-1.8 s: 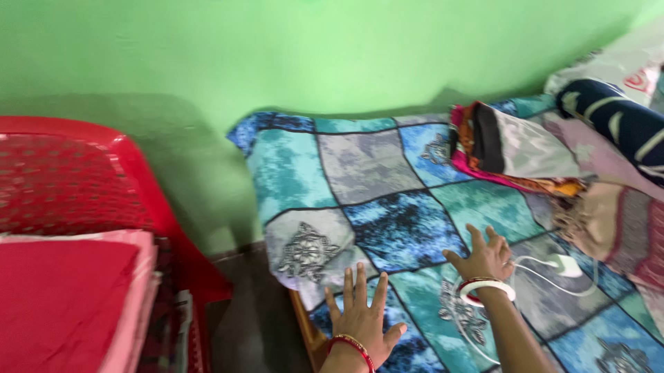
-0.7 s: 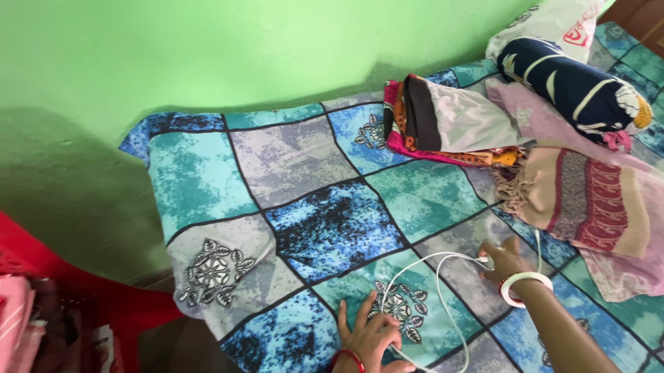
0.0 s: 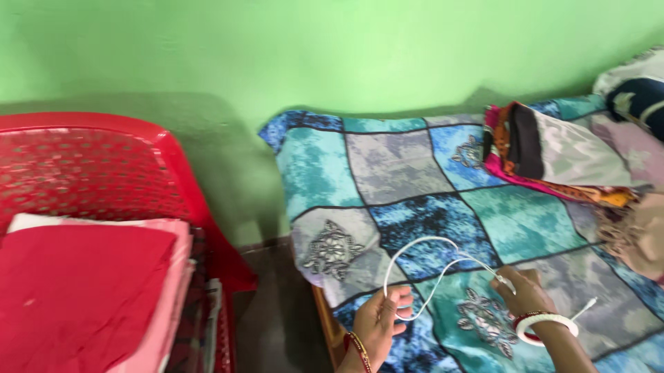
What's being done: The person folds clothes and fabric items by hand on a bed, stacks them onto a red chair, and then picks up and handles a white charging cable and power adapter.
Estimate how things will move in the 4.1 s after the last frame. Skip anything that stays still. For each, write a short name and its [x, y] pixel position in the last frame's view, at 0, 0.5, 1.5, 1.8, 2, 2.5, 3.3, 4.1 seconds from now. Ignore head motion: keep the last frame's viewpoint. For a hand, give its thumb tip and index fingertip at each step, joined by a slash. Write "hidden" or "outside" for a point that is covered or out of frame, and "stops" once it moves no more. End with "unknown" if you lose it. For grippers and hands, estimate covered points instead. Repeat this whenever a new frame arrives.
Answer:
white power adapter with charging cable: [502, 281] [402, 245] [428, 208] [440, 219] [489, 226] [590, 268] [582, 126] outside
left hand: [395, 294]/[406, 292] [265, 289]/[284, 280] [151, 286]/[177, 247] [347, 301]/[362, 233] [523, 345]/[504, 273] outside outside unknown
right hand: [495, 283]/[498, 276] [382, 248]/[386, 245] [356, 275]/[363, 250] [378, 343]/[376, 305] outside/[495, 330] unknown

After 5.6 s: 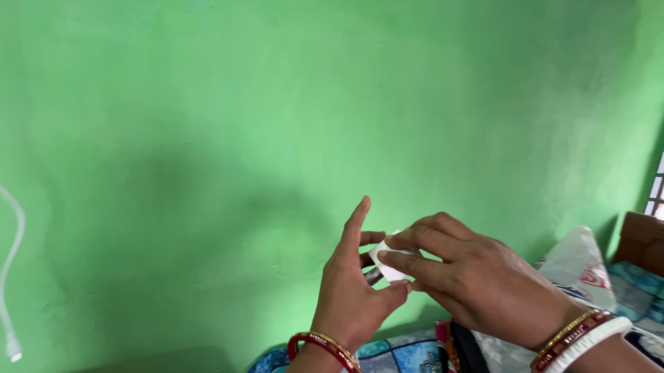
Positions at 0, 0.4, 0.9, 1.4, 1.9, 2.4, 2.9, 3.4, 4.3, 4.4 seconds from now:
white power adapter with charging cable: [392, 260] [338, 220] [235, 167] outside hidden hidden hidden hidden hidden hidden
left hand: [412, 288]/[368, 198] [347, 284]/[292, 209] outside/[206, 329] outside unknown
right hand: [417, 294]/[381, 256] [344, 242]/[332, 213] [227, 197]/[225, 158] [28, 226]/[48, 203] unknown

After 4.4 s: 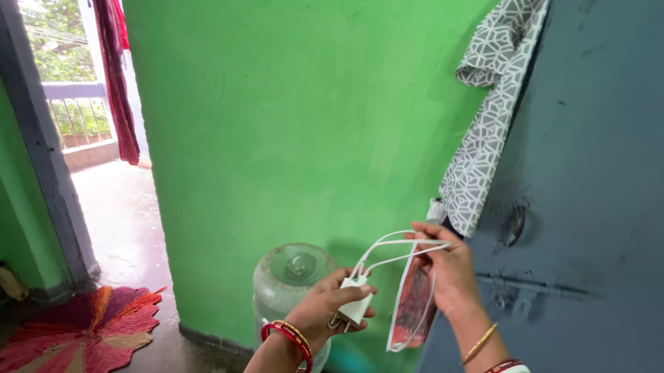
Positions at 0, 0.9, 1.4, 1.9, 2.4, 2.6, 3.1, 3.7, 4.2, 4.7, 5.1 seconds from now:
white power adapter with charging cable: [355, 299] [304, 240] [305, 244] [307, 256] [300, 248] stops
left hand: [365, 288]/[367, 277] [311, 268]/[308, 260] [329, 276]/[314, 271] [319, 284]/[286, 271] [304, 281]/[285, 275] [295, 276]/[280, 274] [295, 275]/[285, 274] [306, 267]/[292, 263] [328, 260]/[315, 247] [381, 245]/[381, 219] [456, 288]/[459, 249]
right hand: [419, 238]/[414, 229] [316, 273]/[319, 255] [320, 285]/[326, 267] [325, 308]/[332, 282] [318, 304]/[333, 277] [318, 301]/[336, 276] [324, 301]/[338, 279] [322, 299]/[333, 276] [328, 281]/[338, 259] [371, 247]/[384, 222] [440, 285]/[463, 251]

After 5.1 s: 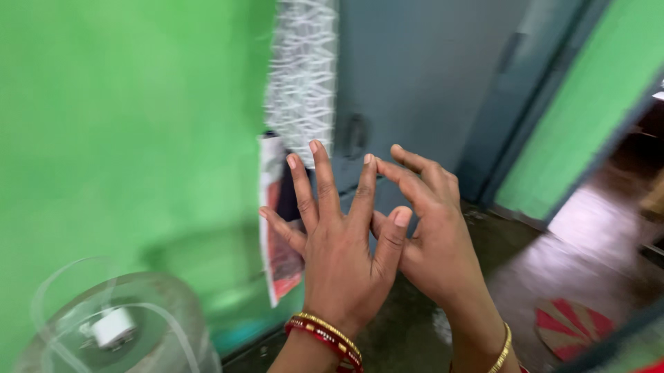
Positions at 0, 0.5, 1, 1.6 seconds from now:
left hand: [406, 214]/[368, 162] outside outside unknown
right hand: [368, 218]/[377, 162] outside outside outside

